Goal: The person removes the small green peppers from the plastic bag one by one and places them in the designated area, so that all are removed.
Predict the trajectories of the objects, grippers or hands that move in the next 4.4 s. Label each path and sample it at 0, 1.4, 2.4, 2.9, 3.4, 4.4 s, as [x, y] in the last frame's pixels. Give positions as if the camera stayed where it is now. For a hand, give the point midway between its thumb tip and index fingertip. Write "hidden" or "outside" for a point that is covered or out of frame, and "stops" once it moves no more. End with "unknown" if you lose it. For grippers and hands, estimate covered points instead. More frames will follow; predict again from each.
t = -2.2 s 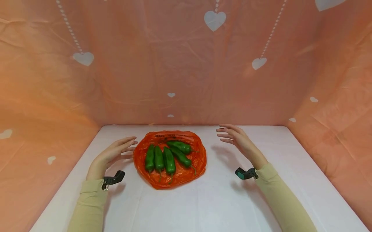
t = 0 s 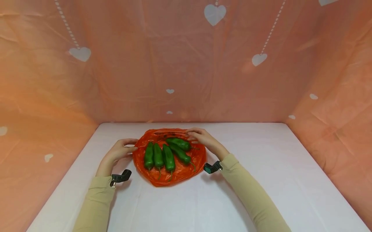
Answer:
small green pepper: [180, 143] [180, 143] [179, 143] [178, 142] [178, 138] [180, 129]
right hand: [183, 133] [178, 141] [178, 144] [179, 143] [179, 140] [180, 133]

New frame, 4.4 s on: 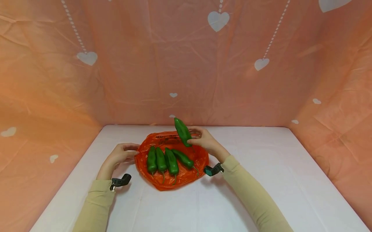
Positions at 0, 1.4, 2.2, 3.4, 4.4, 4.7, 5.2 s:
small green pepper: [183, 132] [205, 134] [222, 143] [222, 148] [219, 148] [219, 148] [220, 146]
right hand: [183, 136] [204, 138] [220, 147] stops

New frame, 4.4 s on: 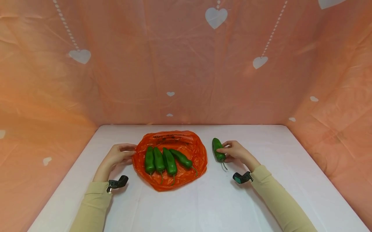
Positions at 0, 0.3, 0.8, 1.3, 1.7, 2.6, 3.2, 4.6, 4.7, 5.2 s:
right hand: [216, 149] [217, 149] [219, 148] [222, 144] [225, 135] [215, 127] [204, 128] [187, 142] [187, 144] [185, 148]

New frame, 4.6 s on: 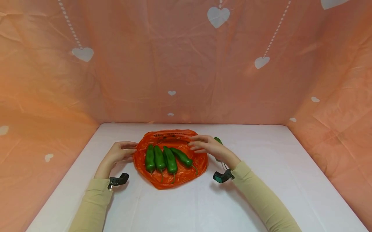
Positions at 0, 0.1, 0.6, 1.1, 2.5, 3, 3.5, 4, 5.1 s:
small green pepper: [183, 157] [183, 157] [183, 157] [183, 157] [183, 156] [183, 155] [183, 152] [184, 146] [218, 131]
right hand: [188, 141] [187, 143] [185, 147] [183, 152] [180, 155] [181, 154] [182, 152] [183, 146] [219, 133]

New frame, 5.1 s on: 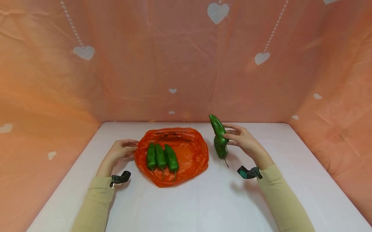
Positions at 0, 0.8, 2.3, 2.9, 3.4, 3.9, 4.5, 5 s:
small green pepper: [219, 128] [234, 140] [234, 147] [234, 148] [234, 148] [235, 148] [236, 149] [236, 152]
right hand: [219, 131] [233, 140] [231, 146] stops

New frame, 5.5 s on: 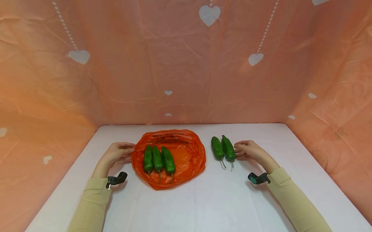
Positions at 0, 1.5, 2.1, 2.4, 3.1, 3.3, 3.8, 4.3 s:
right hand: [232, 146] [213, 129] [198, 132] [192, 134] [179, 144] [177, 146] [173, 150] [169, 151]

